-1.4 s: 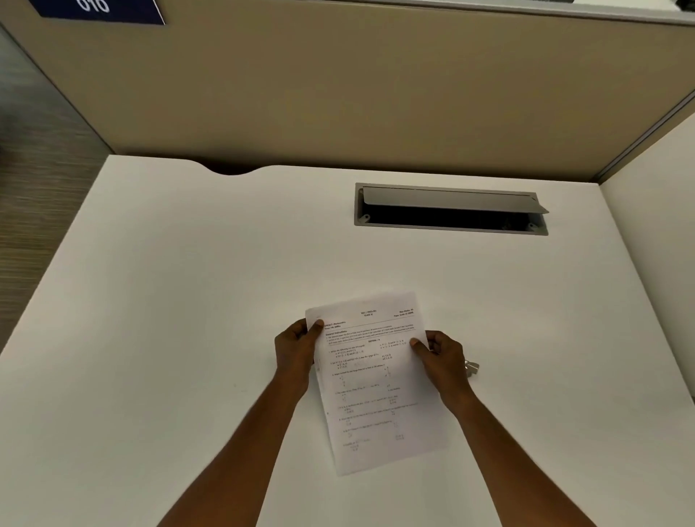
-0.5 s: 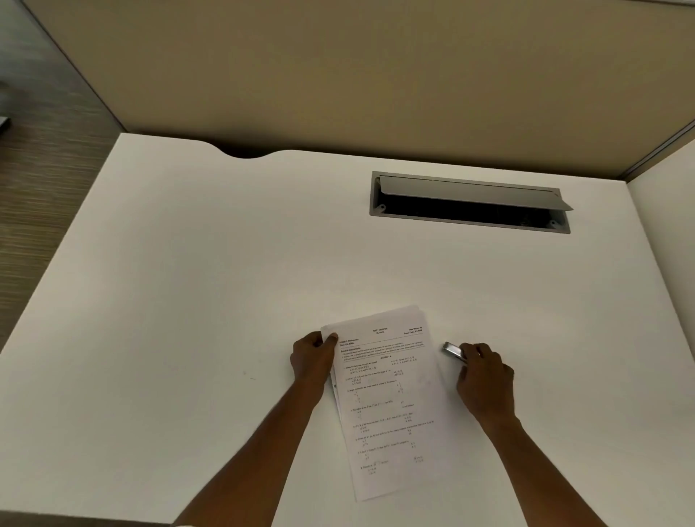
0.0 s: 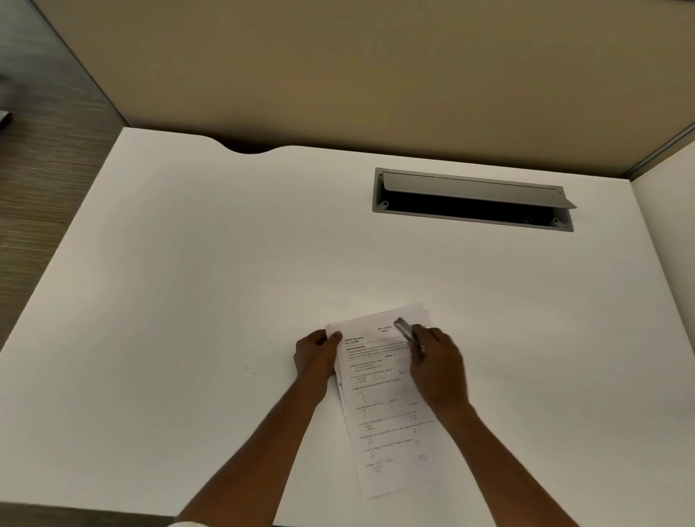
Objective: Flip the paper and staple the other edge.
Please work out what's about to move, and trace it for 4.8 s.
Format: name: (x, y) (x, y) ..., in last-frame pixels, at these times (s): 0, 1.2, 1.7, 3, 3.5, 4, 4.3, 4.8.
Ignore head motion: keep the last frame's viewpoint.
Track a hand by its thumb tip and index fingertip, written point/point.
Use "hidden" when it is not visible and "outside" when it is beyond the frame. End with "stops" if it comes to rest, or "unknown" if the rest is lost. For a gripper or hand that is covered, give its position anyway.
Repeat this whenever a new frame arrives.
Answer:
small silver stapler: (410, 334) (348, 347) (351, 346) (348, 345) (343, 343) (358, 344) (365, 337) (455, 329)
left hand: (339, 334)/(339, 336) (343, 349)/(336, 331) (342, 350)/(335, 333) (340, 349)/(335, 334) (341, 350)/(333, 335) (342, 349)/(335, 331) (334, 346)/(314, 329) (353, 360)/(325, 347)
right hand: (415, 344)/(413, 332) (352, 349)/(352, 348) (349, 348)/(348, 349) (342, 347)/(348, 351) (347, 358)/(349, 351) (362, 348)/(362, 346) (370, 344)/(370, 350) (457, 339)/(456, 347)

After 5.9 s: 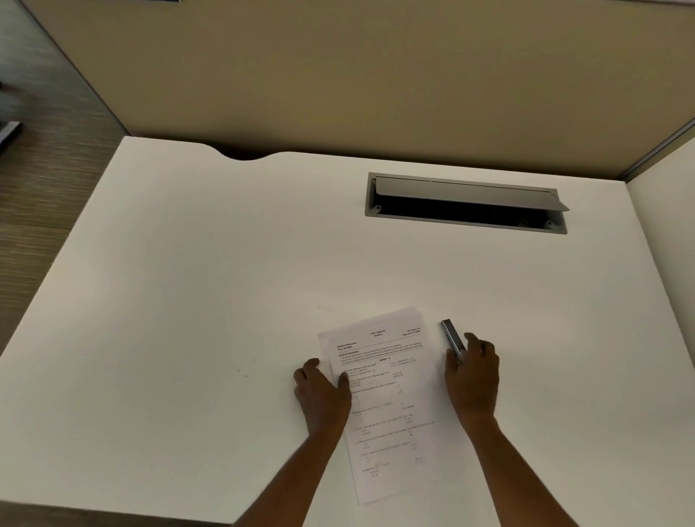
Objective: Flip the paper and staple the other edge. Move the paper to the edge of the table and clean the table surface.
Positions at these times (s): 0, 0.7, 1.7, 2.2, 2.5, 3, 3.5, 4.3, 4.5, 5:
stack of printed white paper: (387, 401) (387, 401) (386, 399) (385, 381) (384, 371) (394, 376) stops
left hand: (346, 375)/(317, 362) (345, 368)/(320, 358) (349, 371)/(341, 364) (343, 349)/(344, 344) (337, 337)/(339, 333) (345, 352)/(347, 357) (346, 357)/(348, 363) (326, 345)/(312, 327) (274, 345)/(256, 324) (216, 345)/(211, 319)
right hand: (452, 356)/(464, 342) (469, 352)/(470, 355) (410, 378)/(421, 365) (422, 364)/(447, 348) (424, 349)/(425, 343) (433, 351)/(432, 352) (433, 357)/(435, 355) (382, 345)/(407, 316) (338, 338)/(362, 304) (322, 356)/(336, 334)

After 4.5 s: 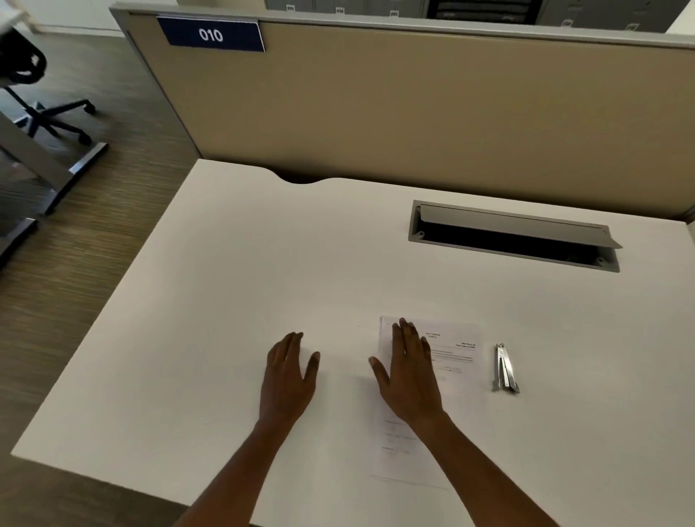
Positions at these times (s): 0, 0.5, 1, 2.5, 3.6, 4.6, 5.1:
left hand: (315, 356)/(299, 334) (261, 351)/(257, 326) (267, 408)/(252, 327) (260, 420)/(241, 333) (263, 420)/(243, 333) (275, 382)/(246, 330) (265, 365)/(246, 336)
right hand: (376, 355)/(401, 324) (358, 372)/(372, 352) (338, 342)/(370, 318) (266, 411)/(276, 366) (267, 356)/(308, 328) (287, 376)/(291, 342) (289, 367)/(325, 340)

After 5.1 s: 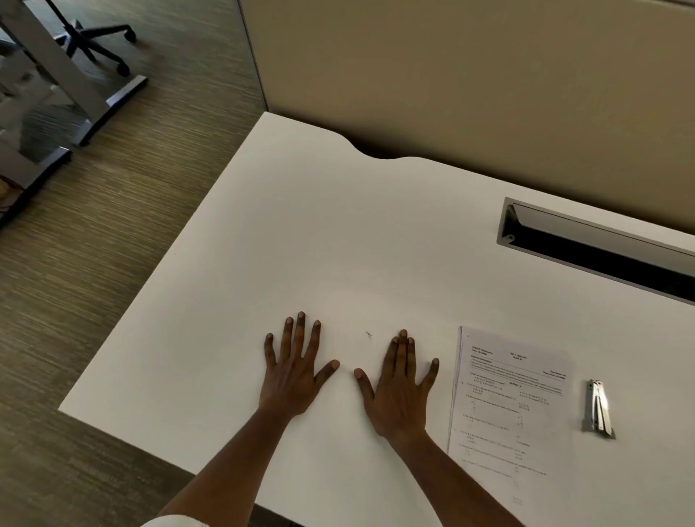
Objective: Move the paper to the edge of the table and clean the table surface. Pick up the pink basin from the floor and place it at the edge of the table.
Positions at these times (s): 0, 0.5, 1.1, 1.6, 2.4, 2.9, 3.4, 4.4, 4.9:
pink plastic basin: hidden hidden (175, 278) (175, 278) (175, 278) (175, 278) (175, 278) (124, 240) (83, 208)
left hand: (332, 361)/(311, 324) (335, 361)/(315, 321) (251, 374)/(249, 323) (218, 380)/(242, 325) (184, 321)/(187, 316) (121, 284)/(123, 286) unknown
right hand: (361, 369)/(399, 343) (359, 373)/(396, 348) (353, 378)/(396, 355) (343, 369)/(388, 356) (183, 319)/(222, 315) (104, 308)/(115, 309) unknown

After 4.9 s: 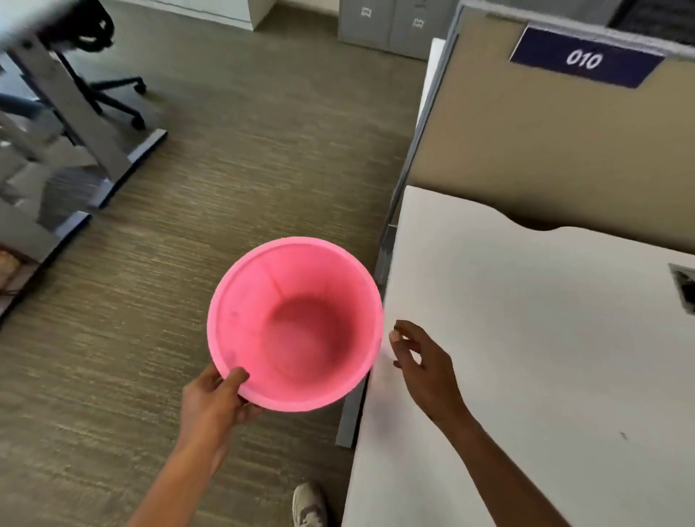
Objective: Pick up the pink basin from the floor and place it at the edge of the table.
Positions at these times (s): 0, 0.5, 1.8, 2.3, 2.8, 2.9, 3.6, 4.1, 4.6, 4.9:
pink plastic basin: (295, 324) (352, 349) hidden (273, 380) (299, 386) (302, 386) (311, 375) (315, 372) (312, 365) (302, 362)
left hand: (247, 372)/(242, 364) (273, 388)/(271, 379) unknown
right hand: (394, 335)/(394, 322) (447, 379)/(450, 353) (655, 472)/(688, 459) (497, 426)/(528, 390) (530, 397)/(564, 376) (490, 399)/(520, 368) (438, 396)/(475, 370) (332, 380)/(362, 341) (326, 389)/(341, 354) (343, 351)/(344, 338)

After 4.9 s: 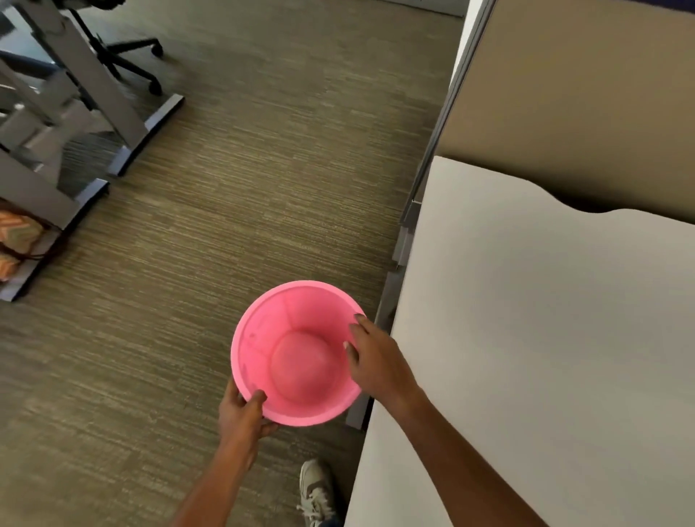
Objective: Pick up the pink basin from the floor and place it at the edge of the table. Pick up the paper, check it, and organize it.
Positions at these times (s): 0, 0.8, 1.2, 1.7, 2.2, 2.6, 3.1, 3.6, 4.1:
pink plastic basin: (301, 352) (287, 360) (297, 354) (297, 355) (300, 357) (300, 357) (300, 357) (300, 357) hidden
left hand: (266, 391)/(252, 367) (275, 390)/(262, 379) (281, 379)/(267, 369) (279, 371)/(264, 366) (233, 276)/(225, 277) (429, 347)/(405, 304) (510, 427)/(502, 368) (509, 425)/(496, 368) outside
right hand: (347, 341)/(349, 326) (317, 329)/(321, 328) (333, 351)/(330, 343) (326, 346)/(336, 334) (319, 270)/(325, 256) (533, 406)/(543, 375) (626, 472)/(621, 431) (656, 470)/(658, 424) outside

